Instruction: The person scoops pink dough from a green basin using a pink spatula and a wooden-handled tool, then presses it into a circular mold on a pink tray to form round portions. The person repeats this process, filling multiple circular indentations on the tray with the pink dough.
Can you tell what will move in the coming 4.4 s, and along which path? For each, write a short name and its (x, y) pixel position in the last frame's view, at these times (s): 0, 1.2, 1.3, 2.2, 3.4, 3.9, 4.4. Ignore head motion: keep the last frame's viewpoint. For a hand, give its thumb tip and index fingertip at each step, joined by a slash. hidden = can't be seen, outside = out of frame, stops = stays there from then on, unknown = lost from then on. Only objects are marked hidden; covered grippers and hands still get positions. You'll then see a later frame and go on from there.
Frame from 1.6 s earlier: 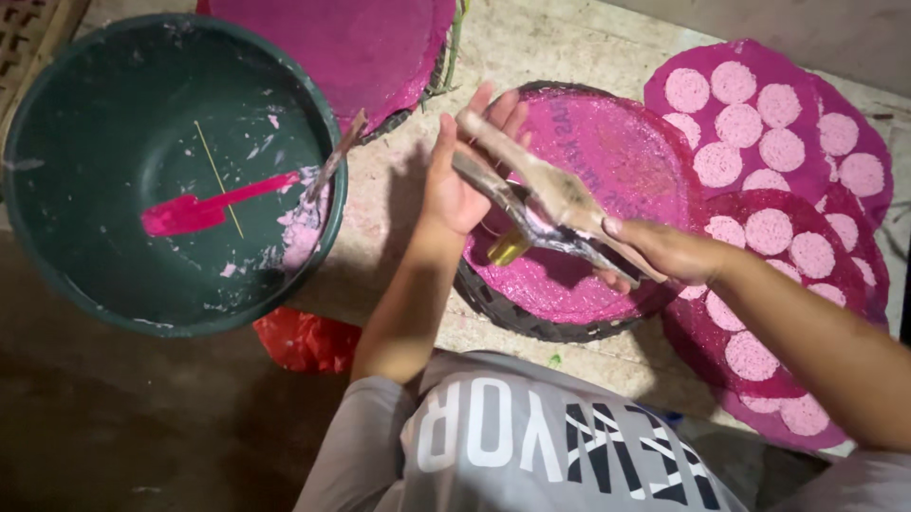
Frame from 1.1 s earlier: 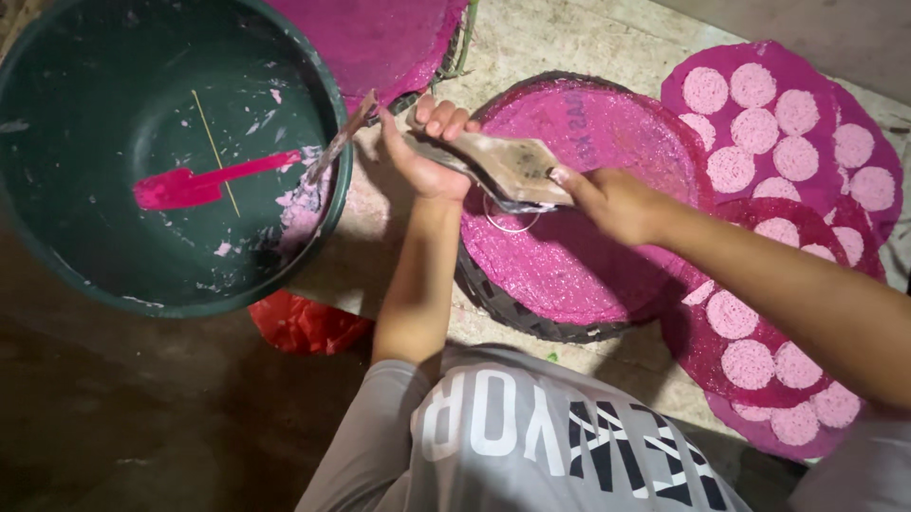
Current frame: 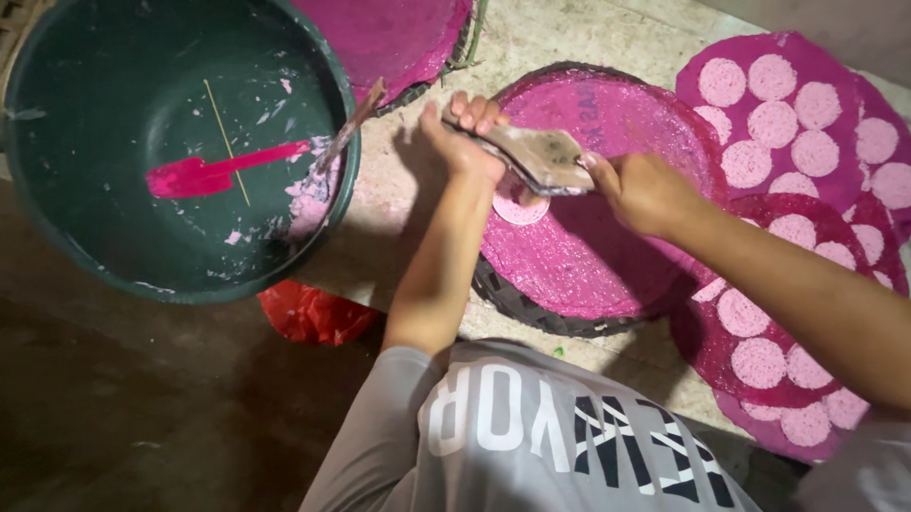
wooden dough press with brass nozzle: (538, 161) (639, 128) (650, 139) (741, 203) (387, 473) (246, 255) (250, 238)
white ring mold: (521, 199) (517, 200) (519, 202) (529, 184) (548, 138) stops
left hand: (425, 99)/(454, 116) (514, 230)/(478, 147) (524, 239)/(493, 147) (542, 223)/(522, 123) (346, 410)/(380, 388) (260, 305)/(287, 287) (259, 297)/(264, 289)
right hand: (586, 160)/(600, 197) (672, 181)/(626, 206) (679, 199)/(628, 219) (747, 269)/(690, 261) (509, 508)/(529, 453) (290, 180)/(237, 158) (281, 254)/(229, 277)

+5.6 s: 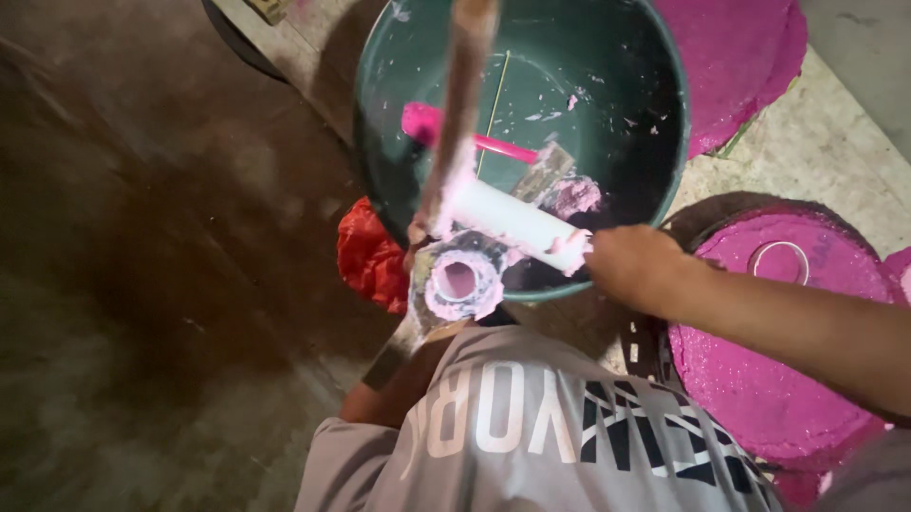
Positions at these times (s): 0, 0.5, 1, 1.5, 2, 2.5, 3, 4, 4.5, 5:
wooden dough press with brass nozzle: (455, 256) (419, 187) (520, 204) (478, 144) (481, 120) (523, 182) (522, 189) (455, 142) (488, 121) (485, 117)
wooden scraping stick: (569, 249) (624, 236) (624, 228) (548, 190) (557, 200) (645, 202) (650, 226) (573, 186) (560, 185) (585, 207)
left hand: (476, 269)/(468, 245) (459, 185)/(431, 136) (542, 224)/(534, 174) (492, 162)/(468, 117) (494, 135)/(466, 81) (547, 195)/(542, 154) (536, 210)/(537, 160) (482, 157)/(464, 113) (499, 145)/(473, 87) (484, 177)/(491, 150)
right hand: (606, 273)/(610, 273) (662, 259)/(639, 241) (611, 248)/(602, 225) (596, 248)/(577, 197) (579, 231)/(569, 195) (610, 229)/(575, 202) (589, 240)/(582, 219) (633, 236)/(618, 198) (593, 213)/(578, 187) (590, 217)/(590, 201)

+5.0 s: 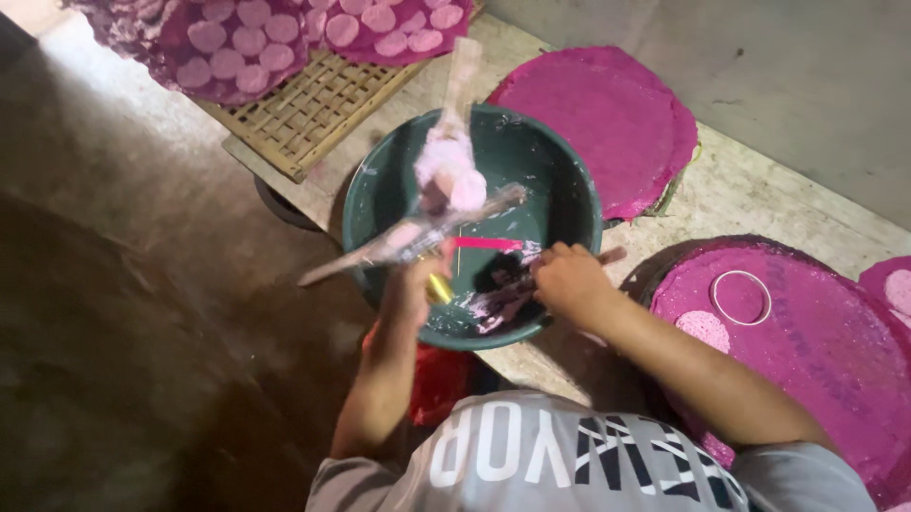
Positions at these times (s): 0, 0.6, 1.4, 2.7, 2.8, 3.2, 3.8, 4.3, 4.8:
wooden dough press with brass nozzle: (434, 220) (682, 367) (807, 392) (823, 380) (775, 379) (781, 340) (763, 329) (743, 326) (741, 323)
wooden scraping stick: (548, 279) (515, 221) stops
round woven tray with pink mesh liner: (776, 367) (776, 367) (775, 356) (787, 340) stops
left hand: (443, 265)/(444, 244) (617, 397)/(642, 361) (718, 330)/(734, 292) (713, 320)/(725, 280) (696, 261)/(755, 268) (690, 239)/(702, 246) (672, 246)/(684, 252) (664, 231)/(677, 243) (671, 230)/(681, 239)
right hand: (538, 283)/(537, 270) (839, 365)/(814, 301) (837, 498)/(807, 432) (876, 451)/(796, 426) (846, 435)/(771, 441) (834, 363)/(815, 424) (812, 358)/(816, 407) (785, 360)/(779, 397) (788, 352)/(777, 393)

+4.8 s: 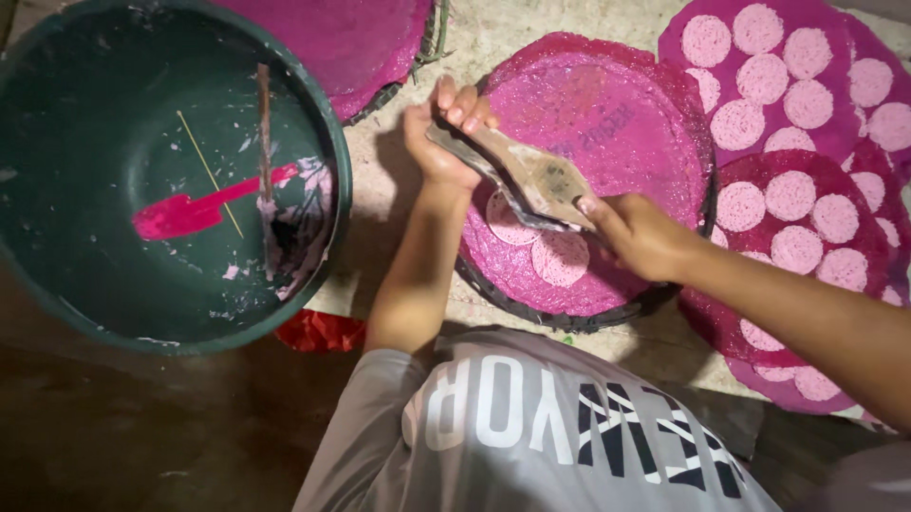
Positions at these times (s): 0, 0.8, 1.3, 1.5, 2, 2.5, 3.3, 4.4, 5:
wooden dough press with brass nozzle: (538, 185) (680, 171) (712, 170) (692, 159) (540, 131) (555, 131) (594, 78) (245, 457) (254, 314)
white ring mold: (515, 216) (524, 220) (522, 155) (530, 155) (521, 168) stops
left hand: (428, 101)/(443, 108) (515, 254)/(510, 182) (526, 179)/(515, 108) (532, 158)/(513, 91) (424, 53)/(448, 74) (451, 63)/(463, 84) (503, 37)/(511, 32) (276, 493)/(294, 444) (275, 372)/(278, 360)
right hand: (589, 200)/(598, 238) (735, 255)/(668, 259) (768, 243)/(677, 231) (742, 220)/(664, 226) (597, 130)/(615, 190) (605, 128)/(620, 165) (644, 97)/(650, 132) (383, 478)/(391, 422) (262, 316)/(189, 300)

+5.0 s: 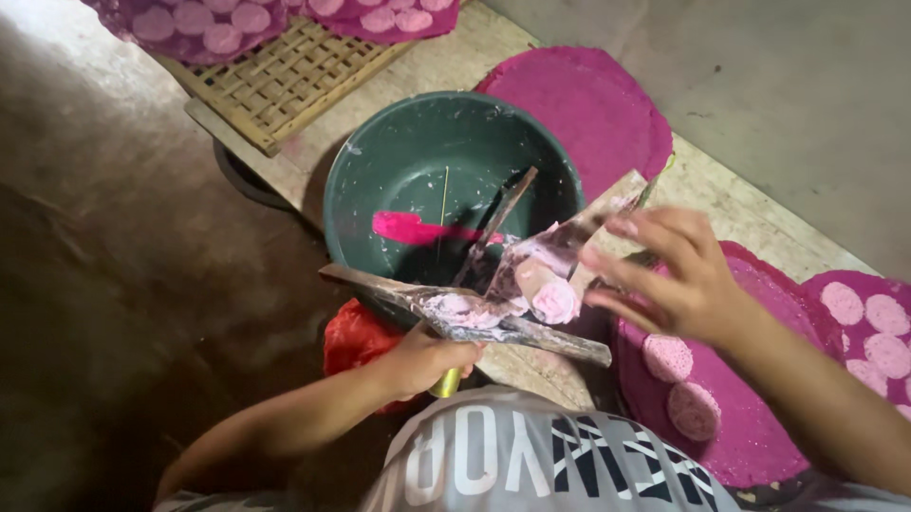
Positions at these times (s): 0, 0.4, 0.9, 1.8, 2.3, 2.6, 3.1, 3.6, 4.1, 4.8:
wooden dough press with brass nozzle: (487, 302) (472, 306) (371, 273) (406, 311) (379, 247) (429, 264) (383, 226) (392, 218) (375, 201) (402, 190)
wooden scraping stick: (495, 225) (495, 225) (504, 251) (509, 295) (533, 265) (550, 237) (438, 212) (450, 235) (487, 252) (463, 259)
left hand: (477, 352)/(480, 345) (457, 352)/(465, 325) (399, 305)/(395, 291) (426, 311)/(413, 286) (392, 260)/(375, 228) (444, 277)/(440, 250) (409, 238)/(392, 216) (409, 241)/(399, 217) (399, 225)/(395, 203) (404, 196)/(362, 149)
right hand: (588, 294)/(584, 258) (603, 314)/(558, 307) (495, 261)/(480, 240) (519, 311)/(510, 303) (541, 276)/(517, 266) (521, 271)/(502, 247) (503, 272)/(464, 212) (484, 269)/(464, 274) (508, 265)/(487, 293) (475, 284)/(463, 249)

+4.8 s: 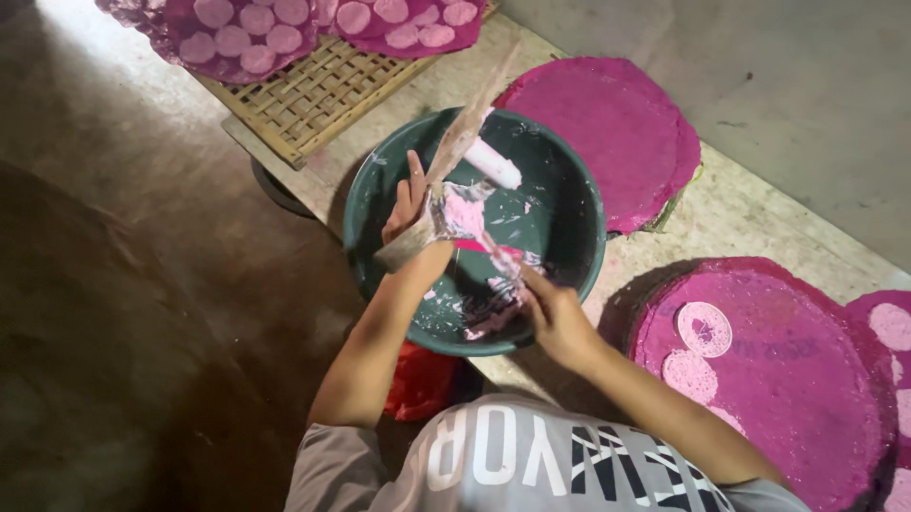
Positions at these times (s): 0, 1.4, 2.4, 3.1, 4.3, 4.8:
wooden dough press with brass nozzle: (453, 199) (481, 248) (435, 193) (459, 240) (692, 421) (797, 392)
wooden scraping stick: (510, 267) (573, 271) (492, 277) (596, 264) (545, 253) (545, 253)
left hand: (454, 205)/(416, 159) (480, 258)/(484, 226) (441, 202)/(389, 145) (464, 259)/(471, 216) (649, 422)/(668, 390) (805, 417)/(815, 392)
right hand: (523, 292)/(513, 257) (537, 280)/(533, 261) (527, 292)/(510, 266) (533, 270)/(524, 248) (799, 491)/(802, 492) (891, 459)/(810, 404)

